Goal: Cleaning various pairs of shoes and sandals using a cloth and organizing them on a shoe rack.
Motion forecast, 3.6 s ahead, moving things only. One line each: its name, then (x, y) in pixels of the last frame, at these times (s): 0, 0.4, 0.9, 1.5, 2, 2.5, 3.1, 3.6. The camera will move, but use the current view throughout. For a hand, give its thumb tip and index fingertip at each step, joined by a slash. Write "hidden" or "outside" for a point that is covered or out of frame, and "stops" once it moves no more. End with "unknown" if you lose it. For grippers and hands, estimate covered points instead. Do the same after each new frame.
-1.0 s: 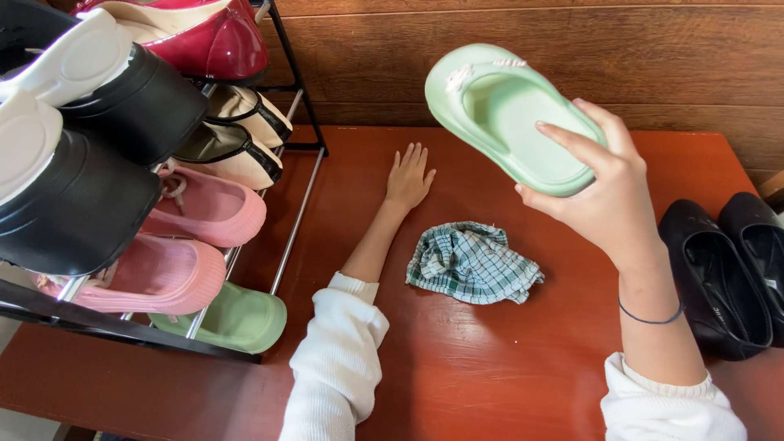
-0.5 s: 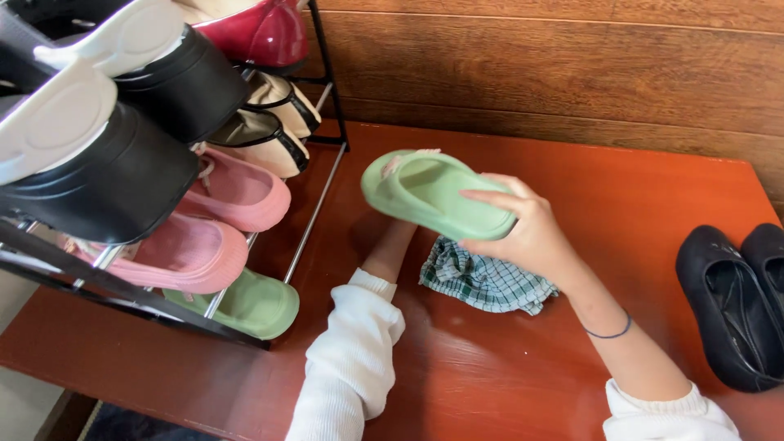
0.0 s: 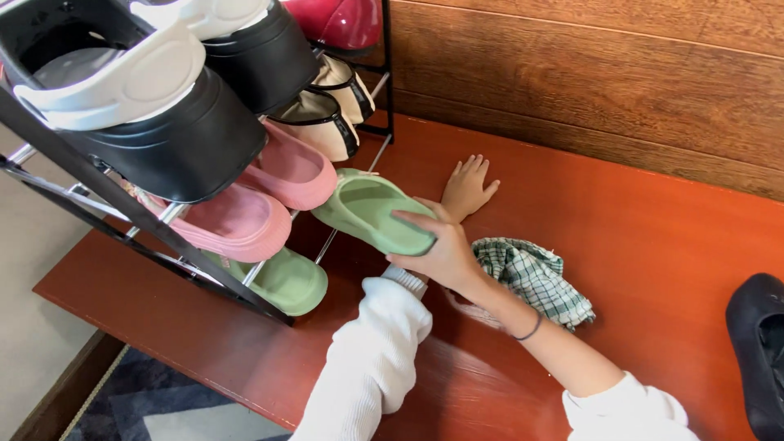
light green slide sandal: (371, 211) (320, 218) (312, 222) (317, 220) (311, 226) stops
left hand: (502, 183)/(488, 160) (497, 179)/(486, 160) (493, 176)/(483, 158) (492, 176)/(485, 159) (492, 176)/(487, 160) (491, 178)/(490, 163) (520, 184)/(518, 170) (547, 243)/(557, 214)
right hand: (389, 259)/(392, 207) (322, 253)/(329, 205) (301, 250)/(308, 206) (301, 242)/(313, 201) (303, 252)/(305, 208) (317, 248)/(330, 204) (614, 231)/(655, 187) (772, 307)/outside

